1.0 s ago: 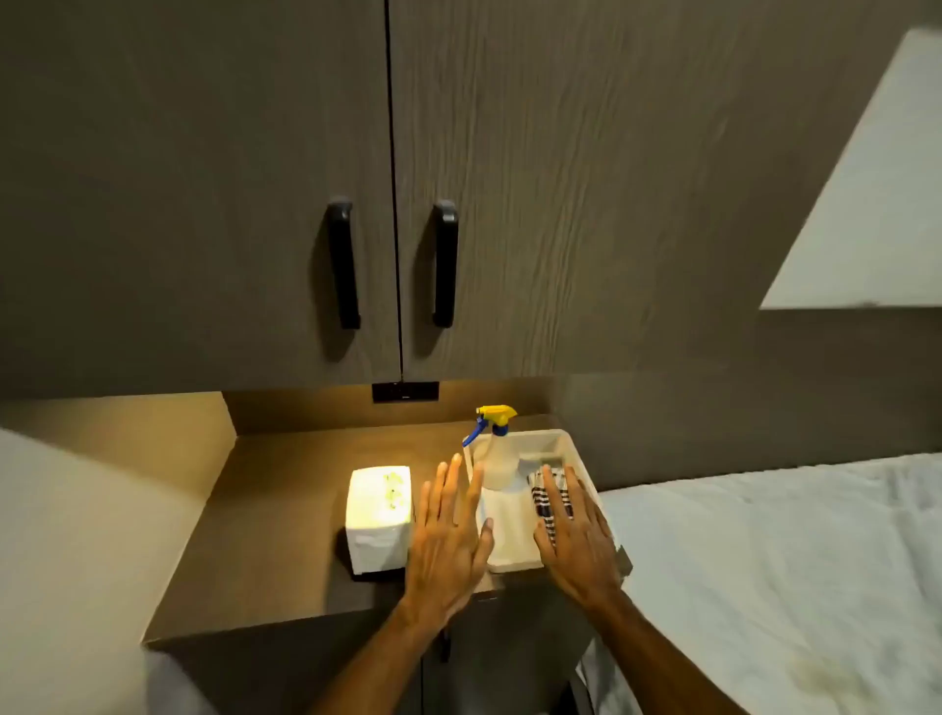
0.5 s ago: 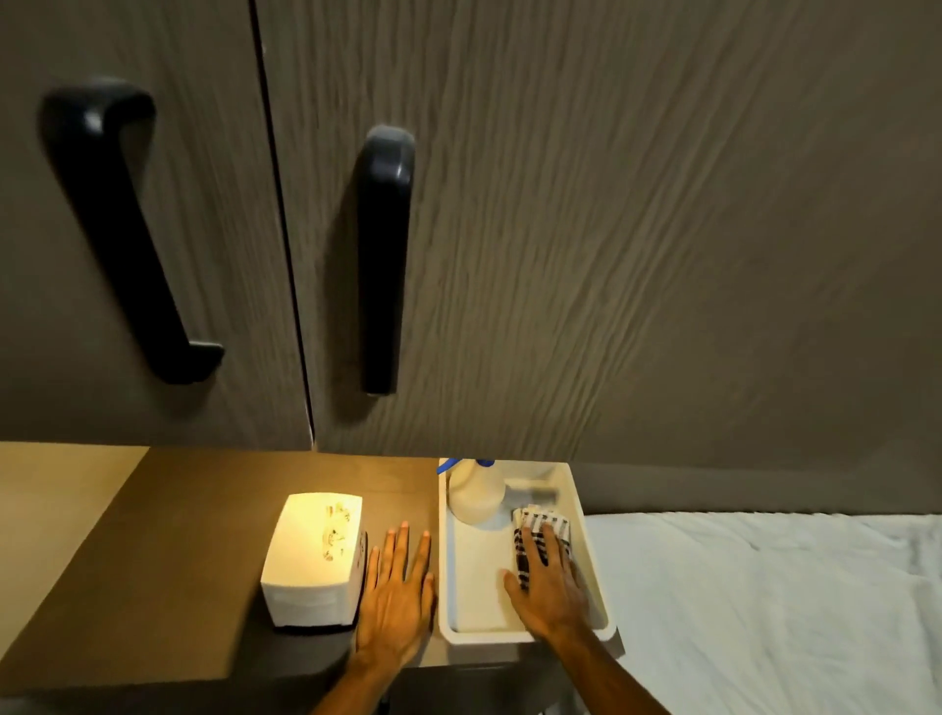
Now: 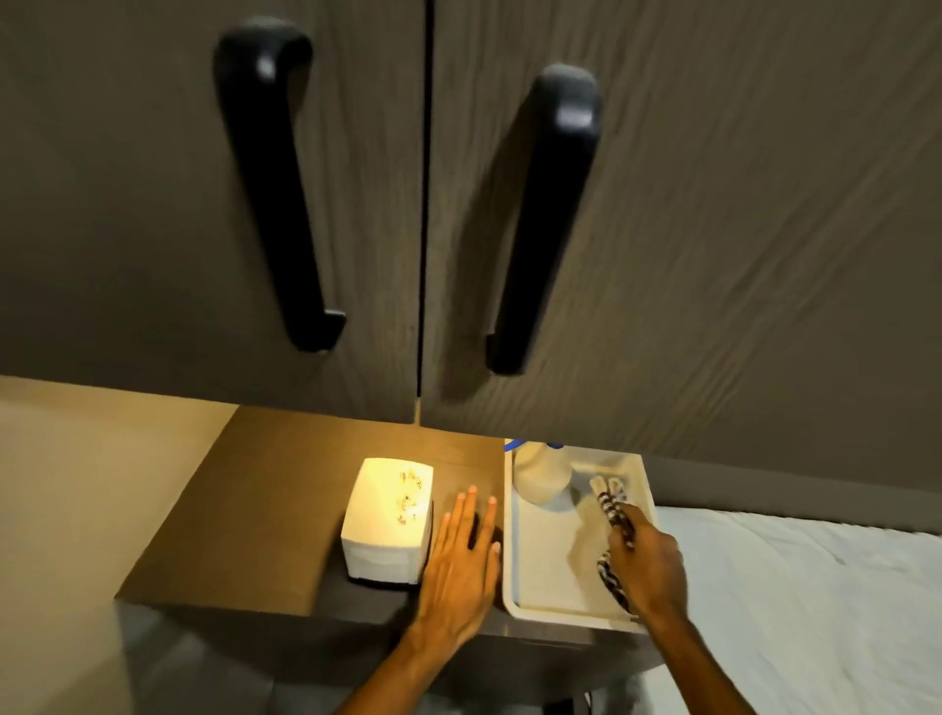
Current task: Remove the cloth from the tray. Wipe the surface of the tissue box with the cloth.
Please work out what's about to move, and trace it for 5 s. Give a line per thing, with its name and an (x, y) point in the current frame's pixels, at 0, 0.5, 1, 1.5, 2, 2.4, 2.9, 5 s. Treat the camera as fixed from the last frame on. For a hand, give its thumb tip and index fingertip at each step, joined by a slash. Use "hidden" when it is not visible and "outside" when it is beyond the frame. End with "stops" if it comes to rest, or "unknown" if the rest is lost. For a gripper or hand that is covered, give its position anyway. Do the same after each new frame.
black and white checkered cloth: (615, 534) (382, 497) (412, 467) (432, 463) (427, 464) (424, 457) (427, 459) (445, 514)
left hand: (498, 544)/(487, 497) (372, 493)/(375, 457) (385, 497)/(375, 457) (374, 485)/(373, 455) (375, 485)/(375, 455) (374, 480)/(380, 454) (375, 485)/(377, 456) (430, 482)/(423, 448)
right hand: (608, 528)/(625, 515) (381, 490)/(390, 469) (400, 478)/(424, 442) (424, 474)/(447, 448) (409, 476)/(435, 446) (403, 478)/(419, 440) (407, 480)/(430, 446) (436, 529)/(433, 517)

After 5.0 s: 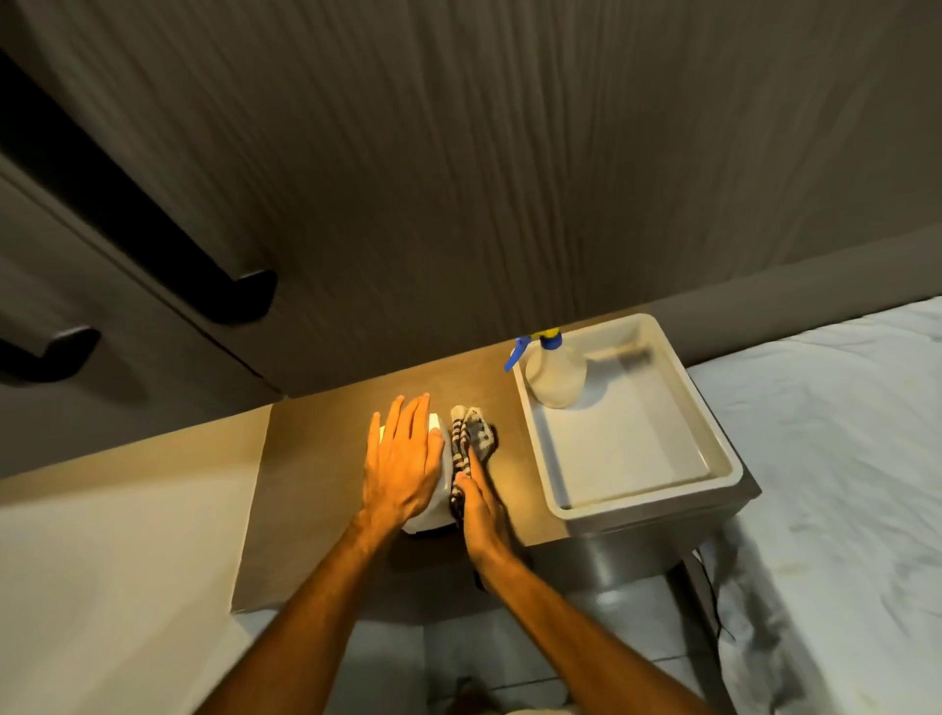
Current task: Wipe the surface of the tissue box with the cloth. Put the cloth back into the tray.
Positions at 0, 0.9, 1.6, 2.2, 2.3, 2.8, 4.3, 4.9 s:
black and white checkered cloth: (468, 451) (462, 434) (465, 458) (449, 428) (442, 408) (450, 419) (634, 411) (629, 418)
left hand: (434, 430)/(424, 400) (437, 429)/(424, 402) (434, 429)/(423, 399) (436, 429)/(424, 398) (434, 427)/(420, 395) (432, 430)/(419, 396) (528, 451)/(509, 423) (548, 482)/(509, 441)
right hand: (462, 468)/(460, 458) (467, 456)/(468, 442) (457, 483)/(458, 465) (455, 452)/(447, 451) (448, 423)/(439, 429) (452, 441)/(451, 429) (622, 423)/(643, 426) (620, 465)/(624, 454)

